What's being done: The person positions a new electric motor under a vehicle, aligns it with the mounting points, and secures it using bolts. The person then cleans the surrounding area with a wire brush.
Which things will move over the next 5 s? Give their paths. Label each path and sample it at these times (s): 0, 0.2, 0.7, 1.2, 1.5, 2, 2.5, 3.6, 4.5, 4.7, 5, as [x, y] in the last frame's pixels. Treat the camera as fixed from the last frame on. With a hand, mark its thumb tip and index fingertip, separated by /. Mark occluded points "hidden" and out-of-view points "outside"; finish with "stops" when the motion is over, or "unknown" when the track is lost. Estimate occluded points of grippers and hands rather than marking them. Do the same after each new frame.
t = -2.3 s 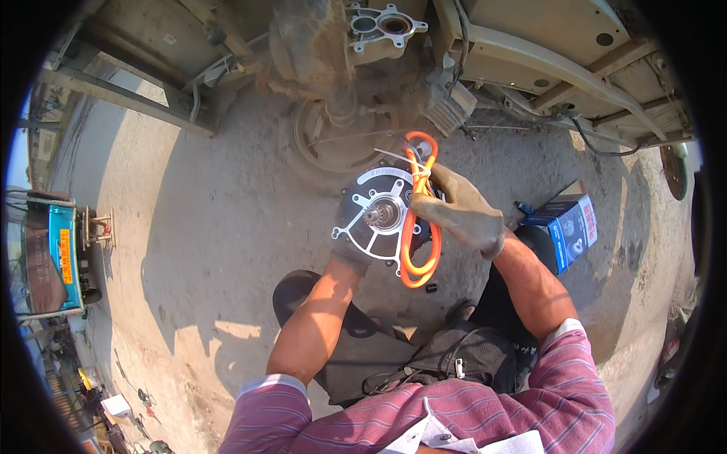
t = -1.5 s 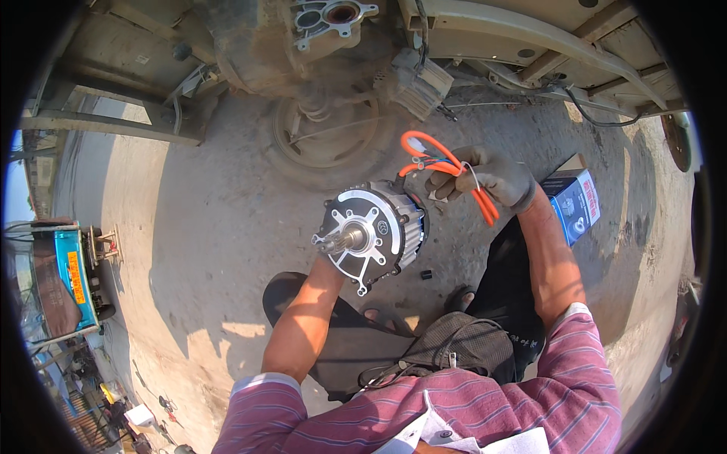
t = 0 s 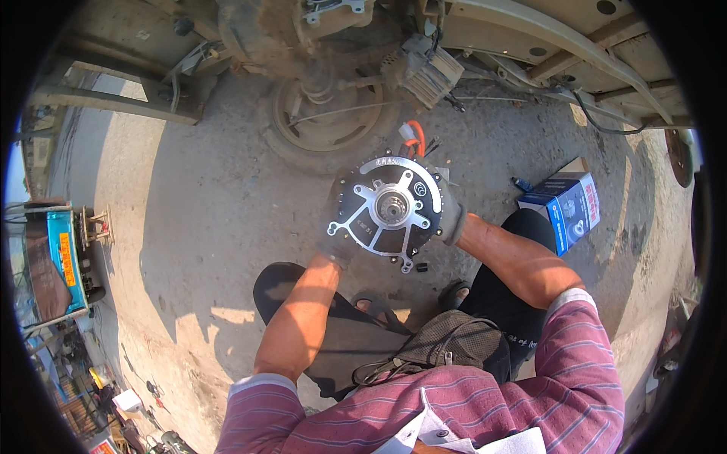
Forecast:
left hand: [348, 180]/[375, 173] [349, 178]/[378, 172] [336, 172]/[376, 162] [341, 171]/[381, 162] [342, 170]/[382, 160] [351, 172]/[388, 162] [363, 180]/[386, 168] [360, 194]/[364, 175] [357, 184]/[370, 170] stops

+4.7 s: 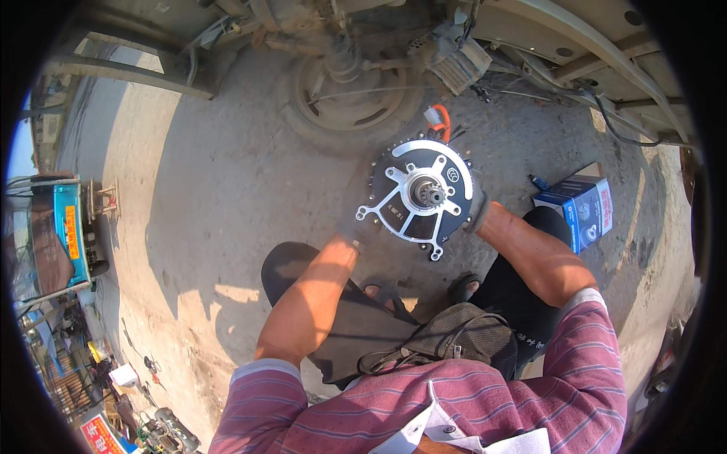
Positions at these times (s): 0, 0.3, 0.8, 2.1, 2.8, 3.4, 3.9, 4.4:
electric motor with orange cable: [420, 191] [417, 191] [408, 194] [404, 181] [411, 174] [409, 168] [412, 166] [426, 118]
left hand: [381, 165]/[396, 152] [378, 168]/[394, 155] [378, 168]/[395, 158] [391, 171]/[403, 160] [374, 158]/[403, 157] [370, 145]/[402, 141] [357, 137]/[392, 129] [371, 99]/[403, 85]
right hand: [448, 143]/[417, 149] [445, 142]/[415, 150] [436, 141]/[411, 153] [439, 148]/[414, 158] [439, 145]/[414, 150] [445, 131]/[420, 137] [446, 129]/[416, 137] [490, 103]/[444, 103]

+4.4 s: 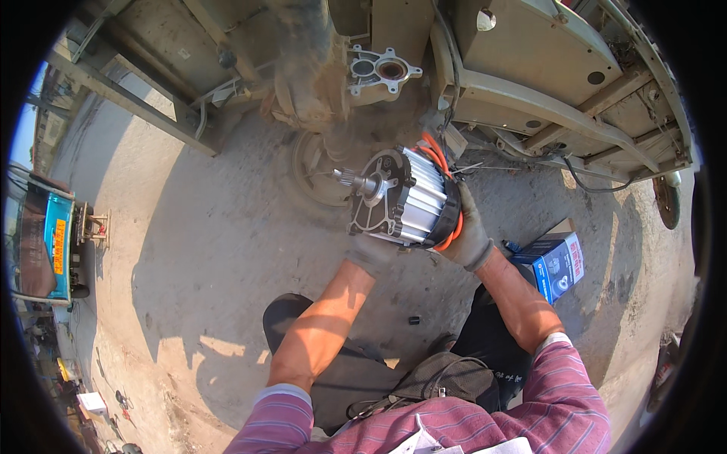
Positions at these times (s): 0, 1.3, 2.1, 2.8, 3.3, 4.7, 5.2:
electric motor with orange cable: [409, 199] [462, 160] [477, 74] [458, 49] [447, 43] [422, 40] [442, 33]
left hand: [364, 182]/[391, 170] [387, 158]/[399, 129] [402, 92]/[442, 68] [396, 76]/[446, 53] [385, 75]/[453, 49] [392, 78]/[454, 63] [386, 73]/[465, 59]
right hand: [464, 183]/[424, 184] [539, 176]/[482, 145] [534, 27]/[504, 47] outside/[473, 8] outside outside outside

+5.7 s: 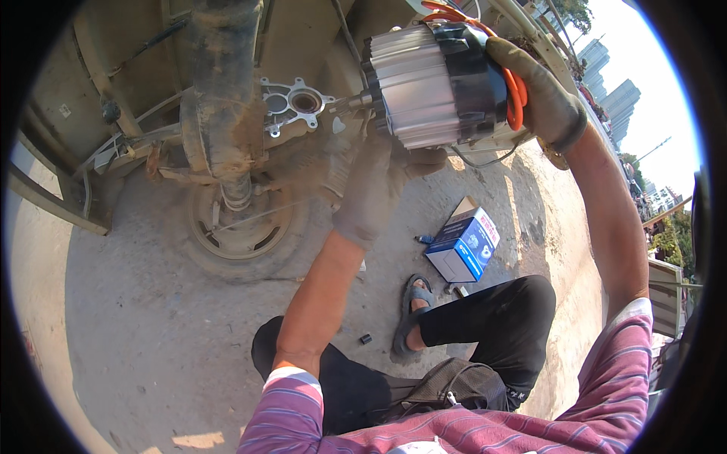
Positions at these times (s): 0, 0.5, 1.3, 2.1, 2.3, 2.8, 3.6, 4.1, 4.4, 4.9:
electric motor with orange cable: [435, 85] [451, 112] [452, 125] [478, 208] [461, 218] [447, 221] [442, 228] [437, 226] [434, 223] [427, 214]
left hand: [381, 136]/[411, 106] [452, 182]/[398, 102] [441, 191]/[384, 99] [431, 251]/[412, 182] [407, 268]/[396, 202] [396, 277]/[386, 215] [397, 271]/[389, 211] [400, 263]/[393, 211] [394, 265]/[386, 210] [384, 259]/[362, 204]
right hand: [496, 41]/[468, 50] [530, 86]/[469, 75] [533, 108]/[464, 91] [479, 189]/[439, 179] [467, 203]/[426, 195] [461, 196]/[420, 188] [481, 198]/[439, 186] [483, 196]/[437, 185] [485, 195]/[434, 183] [490, 194]/[432, 182]

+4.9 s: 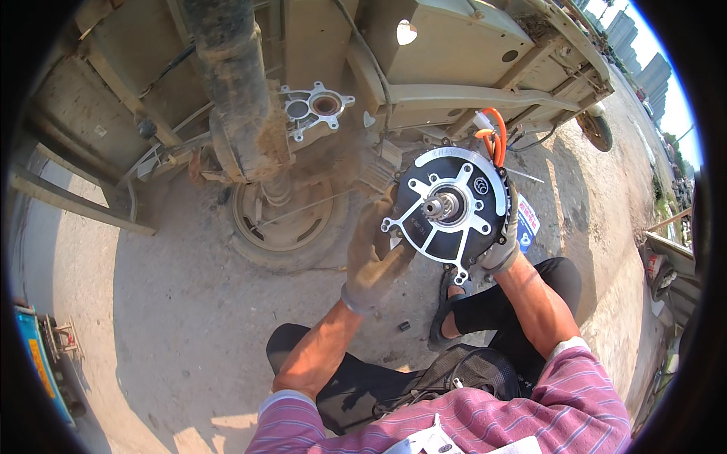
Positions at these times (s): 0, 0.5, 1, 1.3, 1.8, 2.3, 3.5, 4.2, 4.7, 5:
electric motor with orange cable: [451, 204] [444, 187] [441, 136] [429, 90] [406, 79] [379, 73] [338, 74] [339, 70] [328, 70] [315, 71]
left hand: [409, 249]/[385, 198] [388, 224]/[381, 179] [383, 178]/[385, 138] [380, 133]/[392, 107] [380, 125]/[393, 99] [374, 119]/[389, 96] [365, 113]/[402, 108] [363, 160]/[364, 144] [395, 167]/[349, 131] [404, 137]/[355, 109]
right hand: [516, 182]/[458, 172] [520, 171]/[456, 160] [510, 111]/[455, 108] [471, 41]/[432, 67] [420, 24]/[416, 42] [367, 15]/[369, 39] [286, 22]/[288, 41] [309, 18]/[308, 31] [325, 13]/[314, 27] [313, 30]/[303, 41]

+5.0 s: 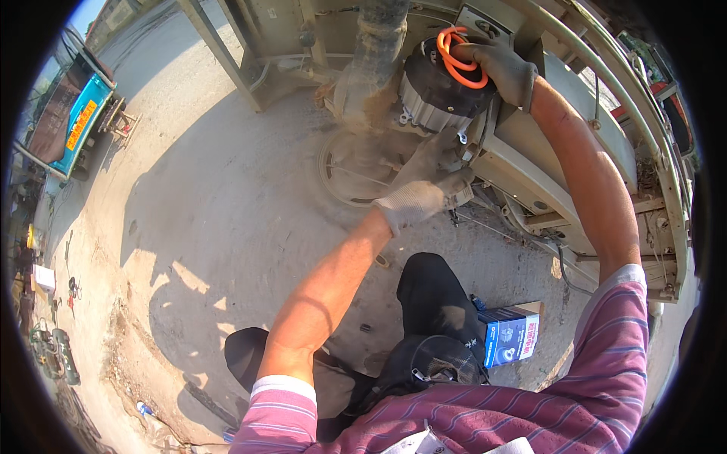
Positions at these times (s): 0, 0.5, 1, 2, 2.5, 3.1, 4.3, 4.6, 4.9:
electric motor with orange cable: [444, 85] [438, 88] [439, 83] [449, 79] [457, 78] [458, 75] [490, 177] [494, 166] [487, 113]
left hand: [469, 175]/[453, 131] [393, 166]/[375, 172] [420, 135]/[395, 111] [432, 122]/[419, 116] [399, 129]/[395, 132] [391, 76]/[395, 59] [421, 133]/[460, 131] [415, 110]/[451, 120] [465, 125]/[445, 103]
right hand: [460, 54]/[450, 58] [448, 47]/[438, 47] [447, 49]/[440, 55] [481, 66]/[464, 48] [502, 70]/[492, 65] [528, 76]/[504, 64] [526, 209]/[524, 136] [550, 181]/[512, 151] [537, 113]/[506, 99]

